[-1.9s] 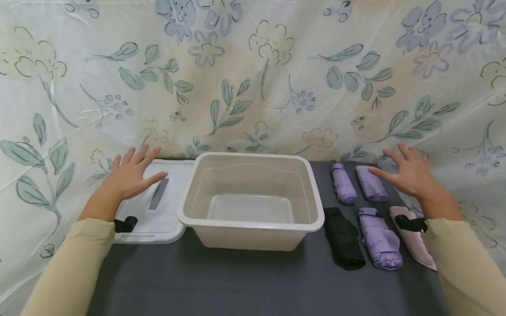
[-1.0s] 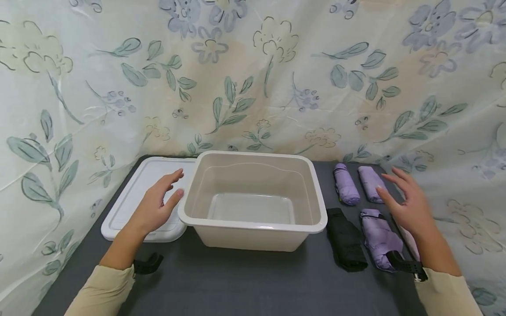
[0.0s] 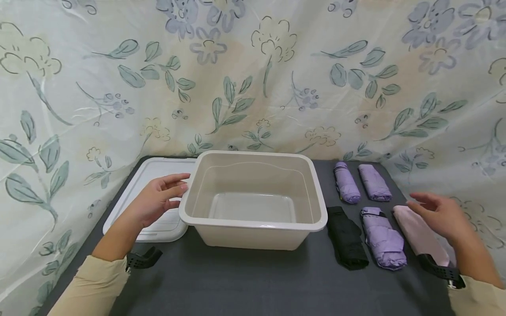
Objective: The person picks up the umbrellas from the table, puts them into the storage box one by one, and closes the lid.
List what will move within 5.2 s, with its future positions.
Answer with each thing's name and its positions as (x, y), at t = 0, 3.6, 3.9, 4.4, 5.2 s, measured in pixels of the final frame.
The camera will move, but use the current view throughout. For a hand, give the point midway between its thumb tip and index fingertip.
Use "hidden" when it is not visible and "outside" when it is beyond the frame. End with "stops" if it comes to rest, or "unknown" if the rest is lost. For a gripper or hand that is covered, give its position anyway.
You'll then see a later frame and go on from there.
pink folded umbrella: (420, 235) (416, 234) (415, 234) (414, 233) (407, 212)
left hand: (189, 182) (195, 174) stops
right hand: (415, 199) (418, 224) (417, 219) (413, 217) (408, 199)

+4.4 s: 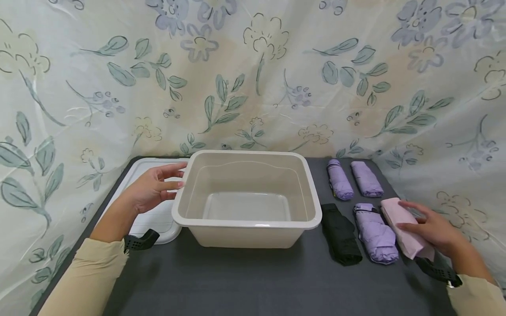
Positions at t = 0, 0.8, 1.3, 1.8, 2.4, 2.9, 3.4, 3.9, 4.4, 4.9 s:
pink folded umbrella: (406, 228) (399, 208) (384, 194) (366, 186) (344, 177) (320, 172) (288, 171) (261, 176) (248, 181) (239, 191)
right hand: (404, 212) (399, 194) (386, 183) (368, 175) (344, 165) (319, 157) (288, 156) (259, 164) (243, 171) (231, 183)

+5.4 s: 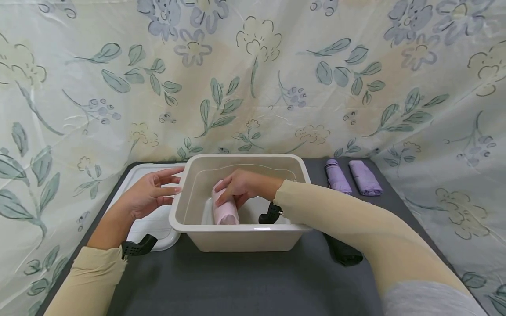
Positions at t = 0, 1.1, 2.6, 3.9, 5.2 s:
pink folded umbrella: (225, 206) (219, 212) (210, 208) (214, 208) (214, 208)
right hand: (215, 200) (211, 208) (210, 204) (243, 174) (327, 172)

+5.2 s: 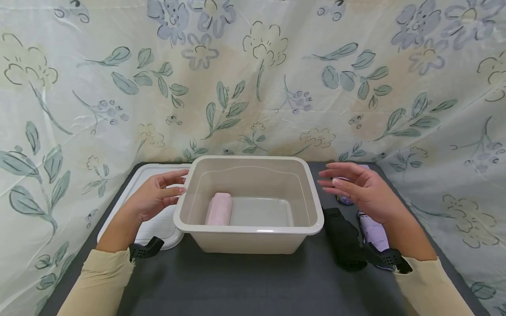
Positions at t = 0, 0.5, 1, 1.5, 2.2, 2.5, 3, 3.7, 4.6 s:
right hand: (332, 177) (357, 192) (374, 209) (385, 219) (383, 226) (379, 226) (373, 226) (371, 226) (375, 217)

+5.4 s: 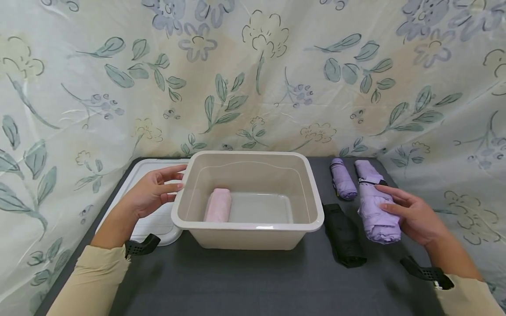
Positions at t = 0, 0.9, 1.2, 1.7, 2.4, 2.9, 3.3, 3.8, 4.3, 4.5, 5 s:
lavender folded umbrella with black strap: (379, 211) (354, 194) (346, 189) (327, 182) (300, 179) (281, 178) (270, 181) (256, 186) (243, 193) (238, 196) (231, 200)
right hand: (380, 196) (356, 180) (347, 175) (326, 168) (298, 164) (281, 164) (267, 168) (252, 174) (238, 185) (234, 189) (228, 195)

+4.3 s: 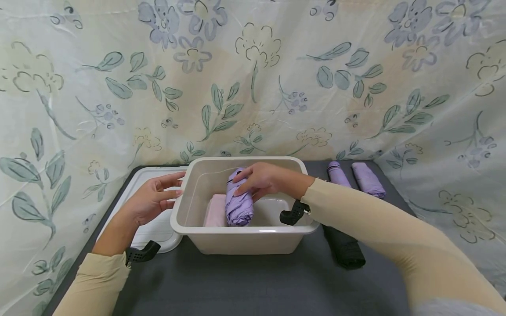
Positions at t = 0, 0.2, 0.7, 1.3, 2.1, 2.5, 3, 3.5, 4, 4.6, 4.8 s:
lavender folded umbrella with black strap: (239, 197) (235, 200) (228, 205) (226, 209) (239, 213) stops
right hand: (235, 190) (231, 194) (225, 200) (222, 204) (234, 193) (241, 178) (259, 168) (277, 168) (303, 169) (336, 183) (340, 192)

